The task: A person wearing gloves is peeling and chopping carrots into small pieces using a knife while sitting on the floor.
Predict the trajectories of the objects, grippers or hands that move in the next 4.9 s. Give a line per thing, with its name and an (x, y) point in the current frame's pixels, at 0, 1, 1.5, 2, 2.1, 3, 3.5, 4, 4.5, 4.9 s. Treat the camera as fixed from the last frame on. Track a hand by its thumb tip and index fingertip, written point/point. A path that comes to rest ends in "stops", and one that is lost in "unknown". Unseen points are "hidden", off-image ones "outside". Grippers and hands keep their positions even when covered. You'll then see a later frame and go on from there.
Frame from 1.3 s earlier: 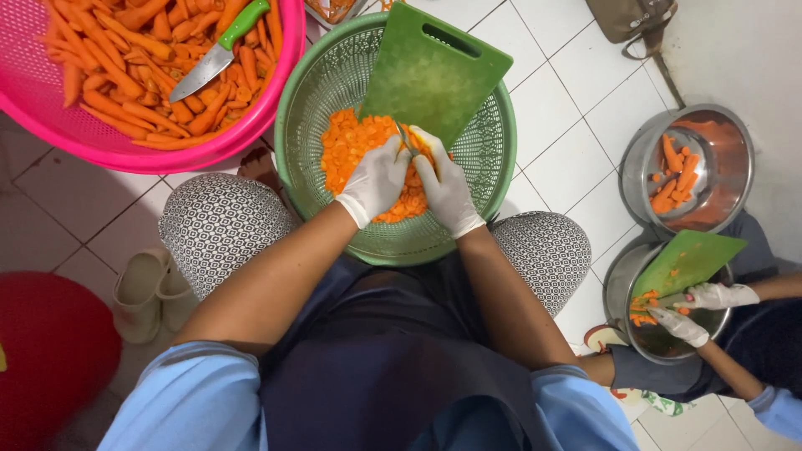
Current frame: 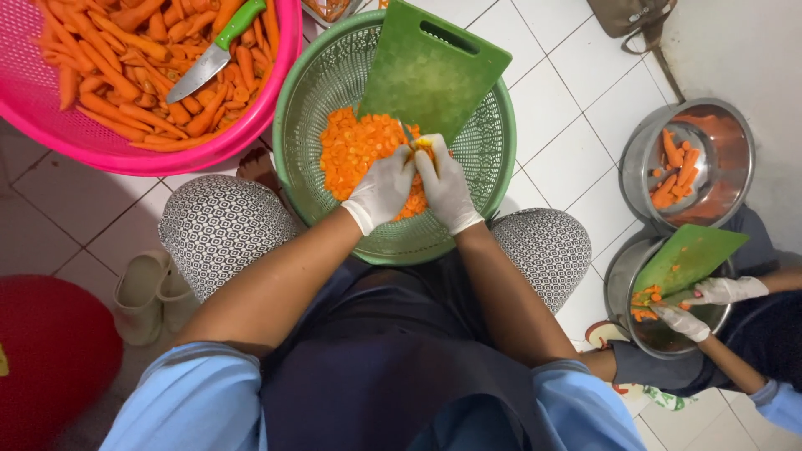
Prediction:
left hand: (413, 163)/(414, 166) (405, 152)/(408, 158) (406, 159)/(412, 161) (406, 160)/(413, 159) (402, 152)/(412, 160) (410, 152)/(415, 153) (419, 161)/(421, 162) (404, 153)/(410, 155) (427, 173)/(427, 172) (406, 158)/(412, 160)
right hand: (417, 154)/(416, 147) (412, 156)/(410, 137) (410, 158)/(413, 142) (409, 161)/(413, 132) (410, 164)/(414, 122) (413, 157)/(416, 134) (418, 153)/(420, 148) (412, 159)/(416, 121) (425, 151)/(425, 152) (409, 160)/(415, 138)

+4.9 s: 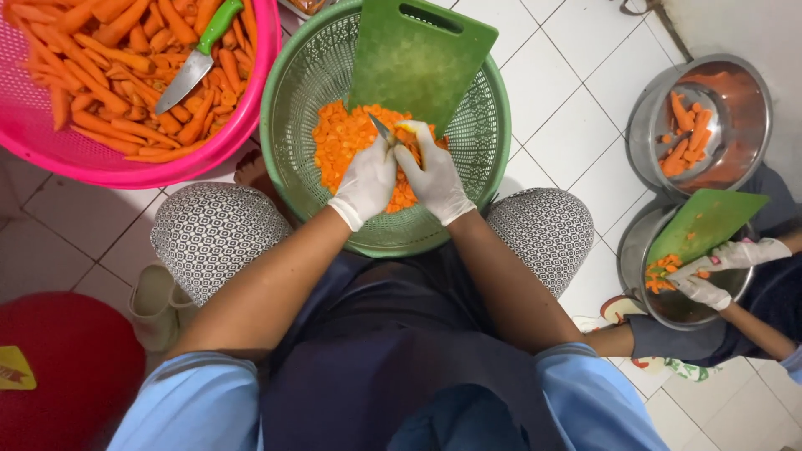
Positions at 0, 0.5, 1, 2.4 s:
left hand: (393, 151)/(400, 153) (407, 164)/(407, 166) stops
right hand: (395, 153)/(399, 130) (391, 154)/(396, 142) (398, 149)/(402, 146) (393, 153)/(398, 157)

